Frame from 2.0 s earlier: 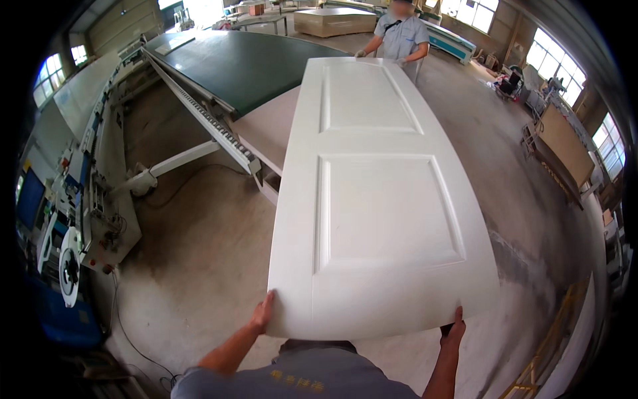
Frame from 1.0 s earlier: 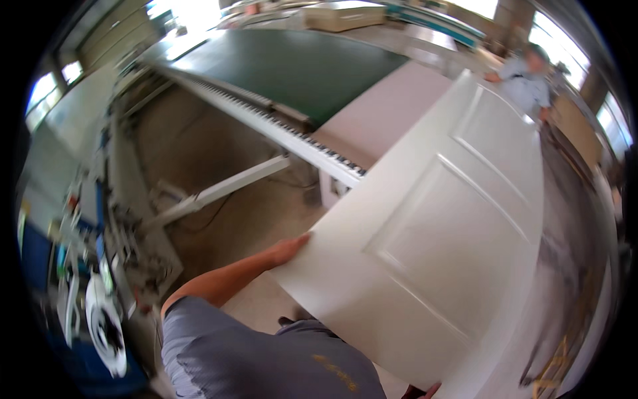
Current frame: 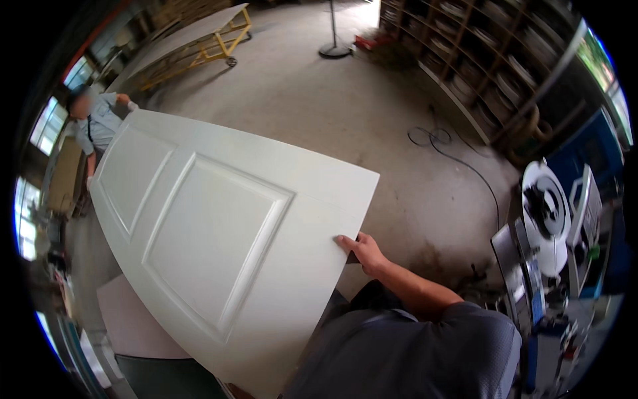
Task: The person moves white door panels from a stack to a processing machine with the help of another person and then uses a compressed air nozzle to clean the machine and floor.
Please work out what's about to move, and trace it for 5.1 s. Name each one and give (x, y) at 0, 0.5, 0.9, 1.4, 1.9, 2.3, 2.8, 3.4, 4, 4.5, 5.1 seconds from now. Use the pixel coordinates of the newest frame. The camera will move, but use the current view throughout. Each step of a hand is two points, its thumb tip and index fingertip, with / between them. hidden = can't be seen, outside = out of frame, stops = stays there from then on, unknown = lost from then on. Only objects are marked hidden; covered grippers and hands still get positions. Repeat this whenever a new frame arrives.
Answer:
white two-panel door: (194, 219) (229, 262) (276, 288) (335, 313) (359, 323) (319, 260) (305, 248) (318, 307) (338, 264) (359, 294) (370, 307)
left hand: (229, 371)/(242, 363) outside outside outside outside/(271, 398) outside (231, 381)/(253, 376) (180, 268)/(204, 273) (180, 296)/(204, 300) (191, 331)/(215, 333) (236, 397)/(235, 384)
right hand: (338, 239)/(335, 241) (399, 314)/(393, 311) (449, 325)/(436, 325) (491, 314)/(467, 313) (506, 284)/(490, 280) (395, 394)/(373, 393) outside outside outside outside outside

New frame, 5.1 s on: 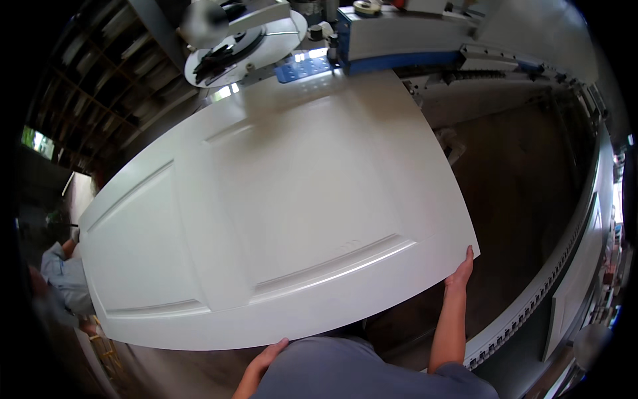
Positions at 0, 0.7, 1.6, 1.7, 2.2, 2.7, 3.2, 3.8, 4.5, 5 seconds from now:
white two-panel door: (249, 214) (238, 214) (416, 337) (425, 342) (539, 379) stops
left hand: (284, 338)/(289, 338) (224, 357)/(231, 347) outside outside outside outside unknown
right hand: (471, 247)/(460, 241) (381, 262)/(371, 253) (131, 391)/(140, 392) (133, 394)/(142, 394) outside outside outside outside outside outside

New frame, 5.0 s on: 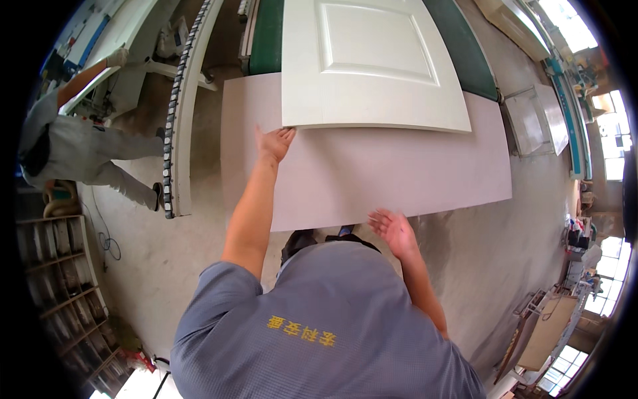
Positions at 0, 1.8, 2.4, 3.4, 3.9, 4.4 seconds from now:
white two-panel door: (371, 35) (372, 129) (356, 194) (312, 238) (291, 267) (281, 262)
left hand: (258, 127)/(277, 129) (258, 260)/(254, 253) (232, 284)/(233, 275) (185, 294)/(187, 288) (166, 276)/(169, 275) (154, 243)/(155, 234)
right hand: (399, 210)/(377, 209) (448, 266)/(439, 259) (414, 317)/(407, 307) (330, 368)/(324, 358) (297, 372)/(292, 361) (262, 369)/(258, 357)

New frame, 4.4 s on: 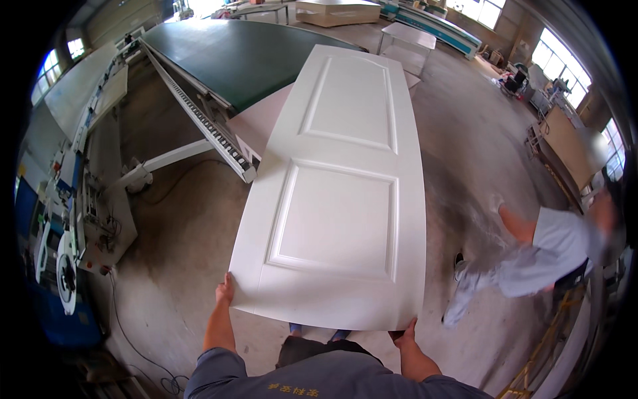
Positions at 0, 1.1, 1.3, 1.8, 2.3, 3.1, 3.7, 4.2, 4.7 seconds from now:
white two-panel door: (341, 175) (346, 181) (347, 180) (371, 186) (408, 189) (282, 154) (218, 98) (202, 67) (184, 137)
left hand: (229, 278)/(225, 275) (209, 259)/(206, 252) (212, 268)/(218, 257) (232, 268)/(228, 268) (243, 232)/(242, 244) (195, 119)/(202, 125) (208, 74)/(212, 83) (201, 71)/(199, 82) (308, 80)/(301, 99)
right hand: (417, 318)/(403, 316) (385, 344)/(370, 333) (391, 343)/(377, 335) (412, 356)/(402, 347) (406, 387)/(407, 375) (200, 302)/(213, 300) (158, 171)/(166, 173) (165, 112)/(170, 119) (127, 137)/(136, 142)

